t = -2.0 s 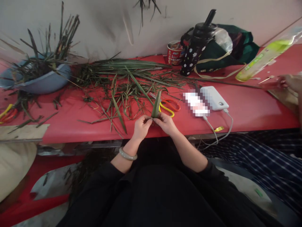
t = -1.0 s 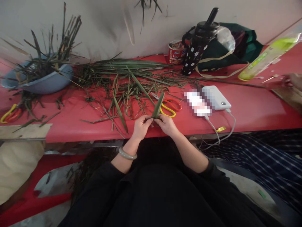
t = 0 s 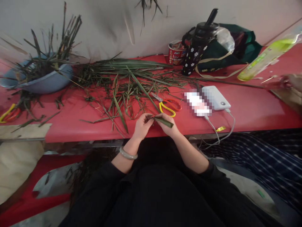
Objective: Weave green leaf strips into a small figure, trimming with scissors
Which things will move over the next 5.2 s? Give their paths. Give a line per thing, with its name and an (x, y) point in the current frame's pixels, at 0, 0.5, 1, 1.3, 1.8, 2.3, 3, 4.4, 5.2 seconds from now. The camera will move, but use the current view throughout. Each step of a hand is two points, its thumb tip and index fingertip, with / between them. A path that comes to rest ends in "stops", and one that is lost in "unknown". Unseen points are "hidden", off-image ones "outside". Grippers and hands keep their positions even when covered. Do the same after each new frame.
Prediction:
partly woven green leaf figure: (160, 120) (163, 113) (164, 112) (164, 112) (159, 113) (155, 114) (142, 116) (149, 109) (151, 107)
left hand: (154, 119)/(153, 117) (154, 120)/(153, 118) (153, 119)/(154, 120) (153, 119)/(154, 123) (144, 117)/(144, 117) (147, 116)/(147, 118) (153, 118)/(153, 118) (150, 116)/(149, 117) (154, 119)/(152, 120)
right hand: (156, 120)/(154, 118) (159, 117)/(158, 115) (162, 115)/(161, 115) (164, 113)/(164, 113) (169, 110)/(171, 110) (167, 112)/(167, 113) (155, 119)/(156, 120) (154, 124)/(148, 120) (156, 119)/(154, 120)

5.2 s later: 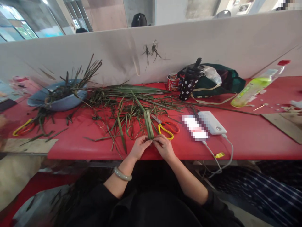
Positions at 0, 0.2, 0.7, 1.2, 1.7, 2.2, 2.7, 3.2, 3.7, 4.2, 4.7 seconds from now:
partly woven green leaf figure: (150, 129) (151, 130) (150, 131) (152, 131) (161, 136) (160, 136) (159, 129) (159, 130) (158, 133) (158, 131) (161, 133)
left hand: (152, 141)/(151, 141) (153, 142)/(153, 142) (151, 141)/(152, 144) (153, 143)/(153, 138) (152, 141)/(153, 141) (152, 140)/(153, 140) (153, 142)/(153, 140) (153, 143)/(153, 142) (151, 141)/(149, 140) (152, 141)/(149, 135) (152, 140)/(153, 140)
right hand: (154, 141)/(152, 142) (154, 142)/(154, 140) (153, 142)/(153, 139) (155, 140)/(155, 140) (155, 141)/(154, 140) (155, 141)/(154, 140) (157, 138)/(157, 137) (157, 140)/(157, 139) (154, 141)/(153, 138) stops

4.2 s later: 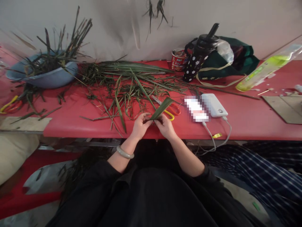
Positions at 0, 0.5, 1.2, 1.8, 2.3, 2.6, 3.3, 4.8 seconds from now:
partly woven green leaf figure: (159, 111) (162, 113) (164, 115) (153, 133) (152, 132) (158, 119) (156, 109) (150, 126)
left hand: (153, 121)/(150, 115) (153, 120)/(154, 120) (154, 121)/(155, 121) (153, 120)/(153, 121) (152, 121)/(153, 122) (153, 121)/(153, 120) (151, 119)/(151, 119) (152, 120)/(151, 117)

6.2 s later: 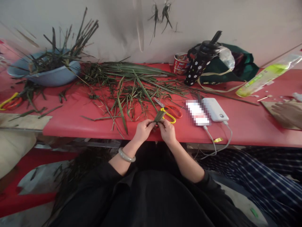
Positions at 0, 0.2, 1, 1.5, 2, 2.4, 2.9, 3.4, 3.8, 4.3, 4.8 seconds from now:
partly woven green leaf figure: (158, 118) (157, 115) (157, 117) (161, 113) (159, 114) (159, 113) (158, 117) (156, 122) (159, 119) (157, 121) (156, 120)

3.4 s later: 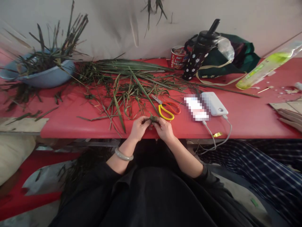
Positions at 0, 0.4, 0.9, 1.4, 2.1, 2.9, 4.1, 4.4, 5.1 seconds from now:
partly woven green leaf figure: (153, 119) (156, 116) (154, 118) (153, 117) (154, 117) (161, 112) (159, 121) (160, 118) (165, 114)
left hand: (151, 120)/(151, 121) (153, 122)/(153, 121) (152, 121)/(152, 122) (151, 120)/(151, 120) (153, 121)/(153, 122) (155, 119)/(155, 118) (152, 118)/(153, 117) (152, 119)/(152, 118) (158, 115)/(157, 115)
right hand: (154, 123)/(151, 120) (156, 121)/(154, 121) (155, 121)/(153, 121) (153, 123)/(152, 121) (155, 120)/(154, 122) (157, 117)/(158, 117) (158, 121)/(153, 119) (157, 120)/(154, 118) (159, 118)/(158, 115)

